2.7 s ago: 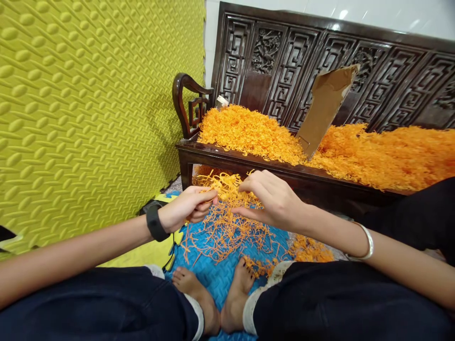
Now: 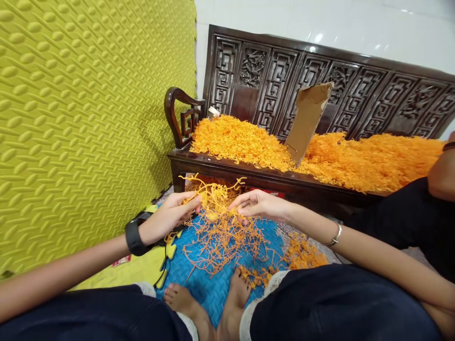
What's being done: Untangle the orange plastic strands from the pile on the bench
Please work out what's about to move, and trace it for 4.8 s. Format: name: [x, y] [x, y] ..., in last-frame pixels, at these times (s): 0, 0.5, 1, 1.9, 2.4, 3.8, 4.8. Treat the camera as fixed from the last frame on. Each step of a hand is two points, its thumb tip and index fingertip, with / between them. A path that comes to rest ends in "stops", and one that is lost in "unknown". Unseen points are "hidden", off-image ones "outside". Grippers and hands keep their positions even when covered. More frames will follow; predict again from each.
tangled bunch of orange plastic strands: [215, 199] [228, 210] [200, 212] [205, 190] [219, 206] [221, 245] [223, 205]
left hand: [205, 200]/[197, 213] [201, 214]/[189, 227] [195, 208]/[186, 220] [201, 191]/[197, 204] [212, 200]/[206, 212] [214, 228]/[203, 239] [215, 202]/[208, 218]
right hand: [238, 216]/[229, 212] [273, 185]/[276, 181] [279, 167]/[276, 164] [235, 191]/[229, 200] [228, 204]/[213, 216] [276, 203]/[277, 203] [244, 210]/[238, 214]

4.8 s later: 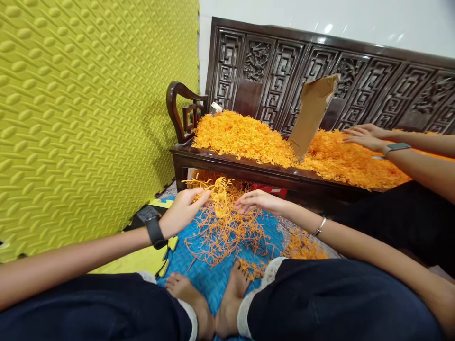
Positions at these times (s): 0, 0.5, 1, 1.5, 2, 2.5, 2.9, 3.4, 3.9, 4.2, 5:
tangled bunch of orange plastic strands: [220, 197] [206, 213] [200, 220] [201, 222] [204, 228] [213, 219] [216, 220] [215, 200] [226, 202] [226, 204] [212, 213]
small orange plastic sprig: hidden hidden hidden hidden hidden hidden hidden hidden [268, 183] [269, 184] [278, 115]
left hand: [212, 194]/[206, 209] [198, 205]/[190, 218] [195, 211]/[187, 223] [195, 214]/[188, 225] [199, 218]/[190, 228] [207, 207]/[196, 219] [211, 206]/[201, 218] [204, 199]/[198, 213] [209, 209]/[201, 220] [209, 212]/[197, 222] [204, 207]/[194, 219]
right hand: [242, 203]/[237, 207] [239, 218]/[240, 218] [235, 221]/[236, 220] [238, 214]/[240, 214] [263, 157]/[264, 160] [242, 229]/[230, 227] [225, 250]/[216, 236] [231, 211]/[232, 215] [269, 180]/[271, 182] [270, 182]/[273, 184] [287, 137]/[287, 141]

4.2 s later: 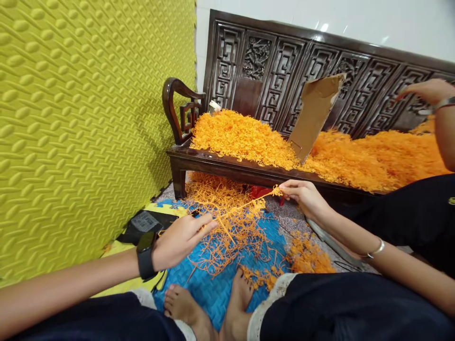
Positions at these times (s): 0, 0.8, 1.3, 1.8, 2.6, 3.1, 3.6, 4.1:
tangled bunch of orange plastic strands: [233, 214] [218, 225] [220, 222] [221, 239] [215, 226] [220, 237] [219, 234] [209, 240]
small orange plastic sprig: [277, 190] [285, 116] hidden hidden hidden hidden hidden hidden
left hand: [217, 225]/[203, 237] [209, 218]/[198, 232] [210, 216]/[198, 229] [218, 231]/[204, 241] [201, 216]/[191, 228] [215, 228]/[200, 239] [210, 225]/[200, 234] [202, 228]/[191, 237]
right hand: [280, 189]/[281, 190] [294, 139]/[294, 143] [261, 293]/[259, 292] [236, 241]/[235, 234] [259, 233]/[263, 233] [258, 241]/[256, 239] [255, 240]/[262, 240] [222, 219]/[226, 223]

